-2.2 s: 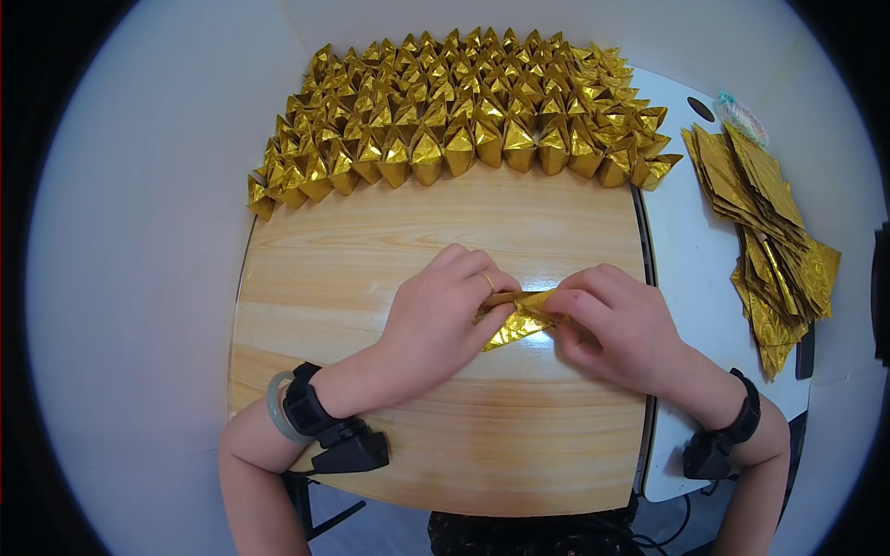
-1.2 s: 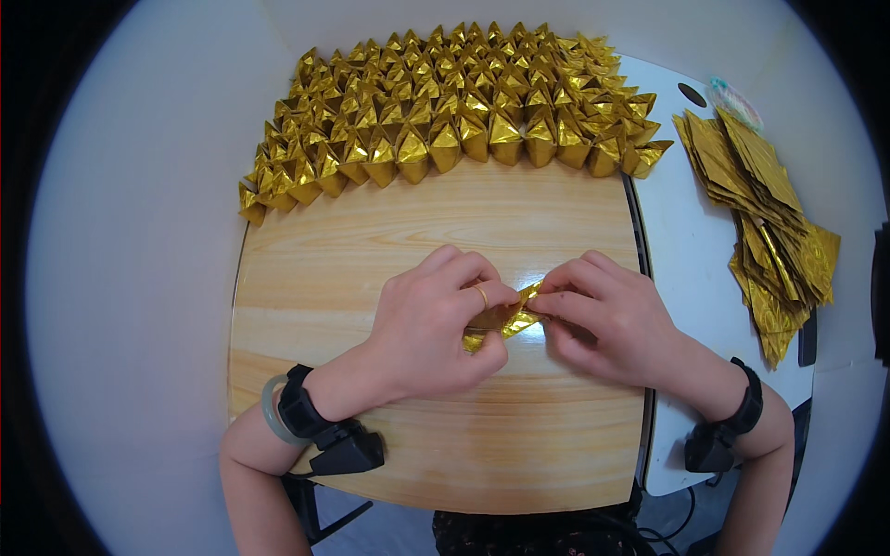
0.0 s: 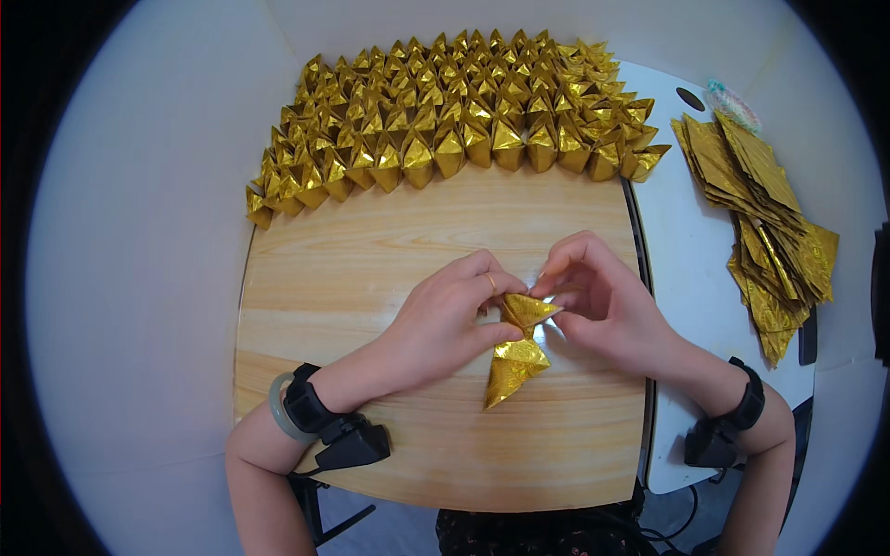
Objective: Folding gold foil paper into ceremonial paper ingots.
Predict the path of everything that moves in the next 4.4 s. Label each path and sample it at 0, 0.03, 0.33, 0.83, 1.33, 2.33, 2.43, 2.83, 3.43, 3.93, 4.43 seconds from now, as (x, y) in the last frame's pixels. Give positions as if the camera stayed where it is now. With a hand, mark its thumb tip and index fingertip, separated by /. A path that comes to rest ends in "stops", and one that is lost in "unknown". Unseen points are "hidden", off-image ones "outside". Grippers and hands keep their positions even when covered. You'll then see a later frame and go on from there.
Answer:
gold foil paper ingot: (521, 345) (523, 345) (543, 302) (520, 321) (528, 328) (520, 336) (520, 337) (521, 330) (521, 318) stops
left hand: (510, 333)/(517, 288) (507, 334)/(515, 293) (515, 308)/(501, 289) (464, 293)/(510, 293) (502, 346)/(512, 296) (506, 341)/(519, 299) (501, 345)/(520, 301) (492, 346)/(521, 305) (488, 349)/(523, 301) (491, 342)/(523, 300) (501, 349)/(521, 303)
right hand: (553, 319)/(548, 275) (551, 322)/(546, 274) (544, 332)/(530, 282) (566, 345)/(550, 335) (575, 371)/(557, 363) (569, 382)/(527, 346) (565, 380)/(529, 345) (561, 359)/(549, 348) (542, 334)/(537, 280) (543, 336)/(537, 279) (546, 336)/(539, 293)

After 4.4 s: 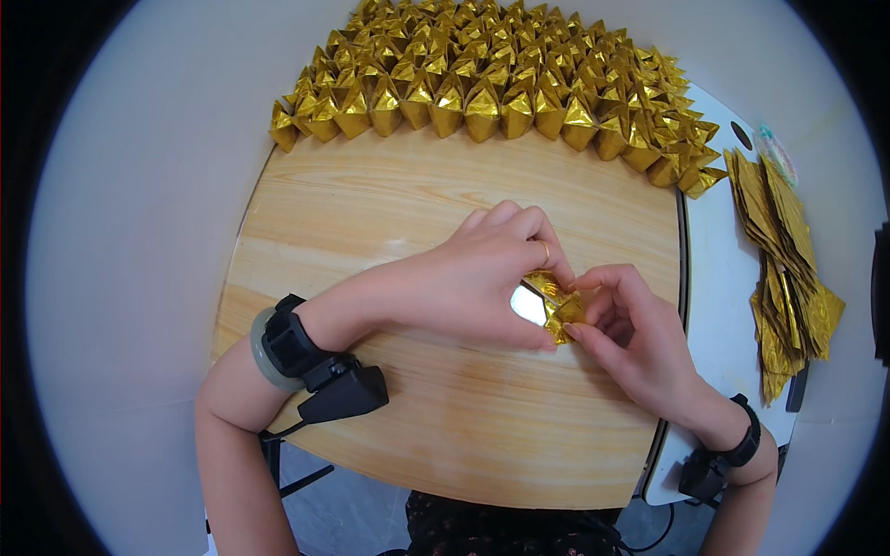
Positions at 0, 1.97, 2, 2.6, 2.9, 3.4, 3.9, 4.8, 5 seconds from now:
gold foil paper ingot: (558, 309) (570, 313) (570, 312) (564, 289) (563, 292) (567, 289) (569, 285) (568, 290) (572, 292)
left hand: (530, 334)/(560, 290) (563, 306)/(565, 299) (565, 304)/(565, 299) (556, 275)/(558, 270) (550, 275)/(561, 259) (546, 305)/(567, 271) (539, 297)/(565, 269) (549, 316)/(550, 294) (566, 309)/(561, 303)
right hand: (578, 330)/(583, 285) (588, 313)/(589, 306) (588, 312)/(587, 305) (598, 310)/(581, 276) (590, 309)/(596, 254) (584, 314)/(594, 270) (602, 303)/(606, 284) (579, 311)/(589, 295) (586, 307)/(593, 307)

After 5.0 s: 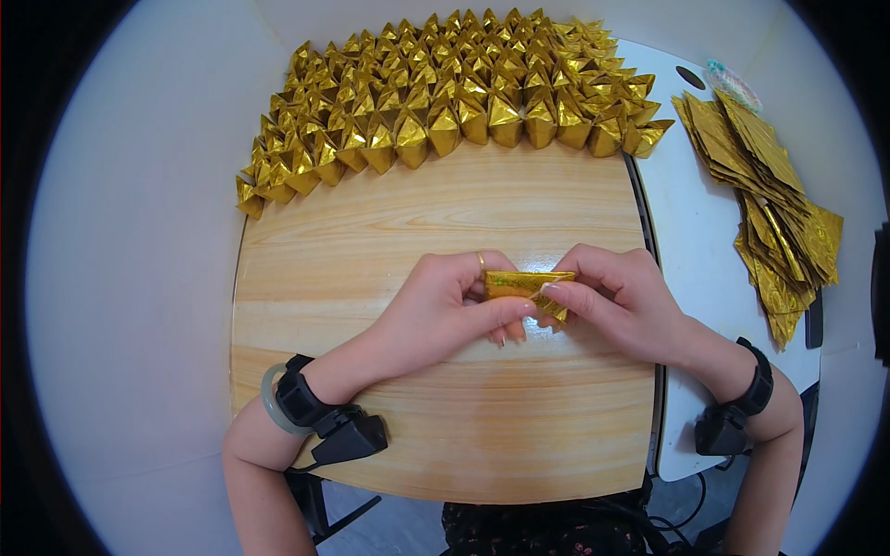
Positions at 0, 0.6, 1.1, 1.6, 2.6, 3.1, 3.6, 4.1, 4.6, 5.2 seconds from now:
gold foil paper ingot: (530, 289) (526, 292) (530, 281) (534, 288) (569, 242) (569, 239) (574, 261) (567, 247) (575, 258) (549, 250)
left hand: (526, 306)/(524, 301) (531, 312)/(526, 308) (516, 284)/(516, 267) (513, 292)/(510, 274) (542, 218)/(553, 221) (538, 219)/(546, 192) (542, 226)/(553, 204) (527, 220)/(539, 198) (536, 226)/(543, 203) (557, 234)/(548, 202)
right hand: (544, 300)/(556, 298) (535, 316)/(554, 326) (540, 300)/(558, 321) (538, 304)/(559, 324) (583, 217)/(571, 239) (600, 216)/(565, 223) (594, 227)/(563, 239) (599, 221)/(564, 202) (604, 225)/(574, 199) (584, 233)/(553, 215)

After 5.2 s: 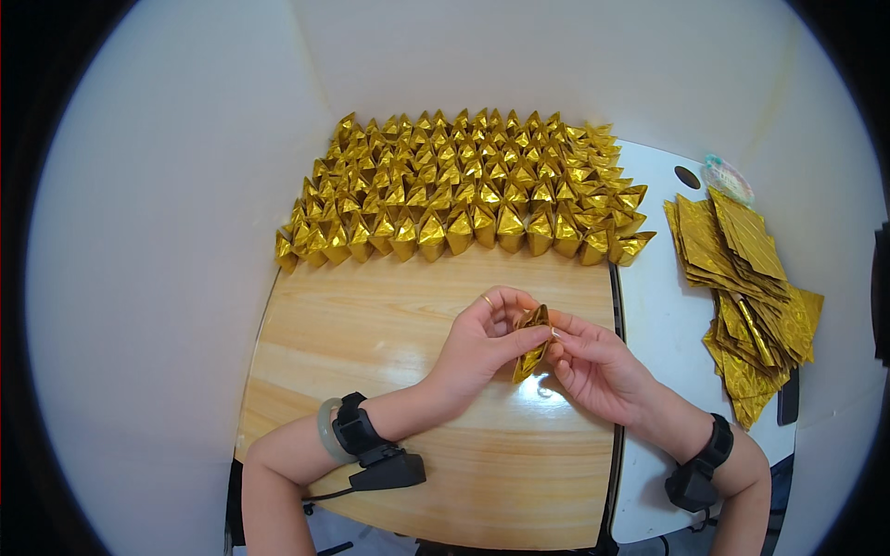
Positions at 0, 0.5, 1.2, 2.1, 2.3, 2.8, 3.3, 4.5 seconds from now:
gold foil paper ingot: (533, 343) (534, 346) (571, 314) (541, 343) (537, 342) (537, 342) (529, 335) (546, 374)
left hand: (539, 332)/(536, 304) (539, 335)/(542, 310) (540, 352)/(547, 291) (536, 333)/(554, 304) (535, 334)/(552, 307) (527, 326)/(549, 304) (513, 317)/(531, 295) (510, 386)/(534, 378)
right hand: (563, 331)/(541, 313) (562, 332)/(536, 315) (586, 335)/(557, 296) (589, 339)/(536, 295) (593, 338)/(534, 300) (599, 320)/(534, 298) (562, 342)/(561, 290) (574, 377)/(561, 352)

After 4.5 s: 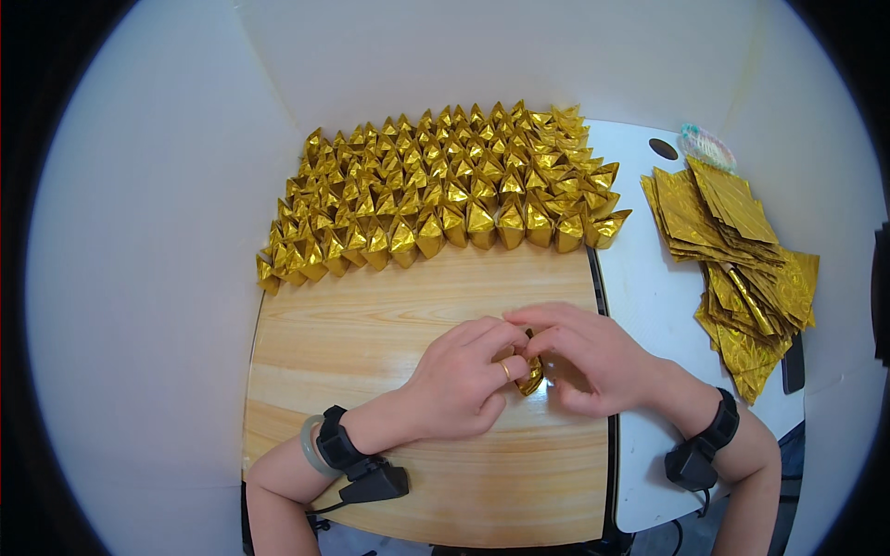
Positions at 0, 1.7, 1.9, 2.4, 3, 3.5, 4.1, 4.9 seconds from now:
gold foil paper ingot: (530, 370) (524, 363) (524, 352) (526, 306) (614, 105) (595, 115) stops
left hand: (496, 385)/(518, 375) (506, 382)/(501, 368) (504, 368)/(506, 356) (489, 323)/(499, 288) (503, 359)/(514, 312) (507, 366)/(521, 317) (503, 361)/(520, 313) (504, 345)/(518, 301)
right hand: (560, 370)/(541, 347) (538, 371)/(548, 354) (538, 366)/(545, 350) (556, 325)/(556, 316) (635, 112)/(631, 111) (619, 116)/(612, 116) (672, 182)/(677, 170) (725, 261)/(717, 253)

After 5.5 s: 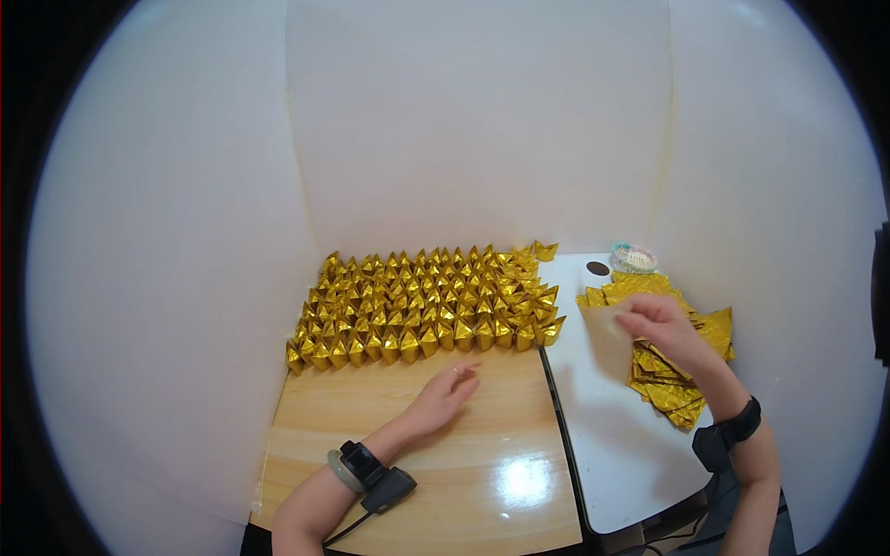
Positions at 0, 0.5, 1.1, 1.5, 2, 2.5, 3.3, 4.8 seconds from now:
gold foil paper sheet: (612, 338) (496, 410) (494, 395) (496, 392) (498, 397) (497, 383) (496, 382) (497, 423)
left hand: (481, 391)/(482, 370) (477, 395)/(478, 386) (486, 447)/(487, 412) (482, 433)/(486, 407) (462, 411)/(476, 407) (475, 398)/(469, 376) (479, 414)/(479, 389) (487, 409)/(491, 407)
right hand: (618, 318)/(614, 328) (512, 377)/(517, 374) (528, 432)/(509, 381) (537, 398)/(512, 378) (542, 399)/(518, 390) (525, 391)/(520, 357) (525, 403)/(520, 387) (521, 398)/(508, 400)

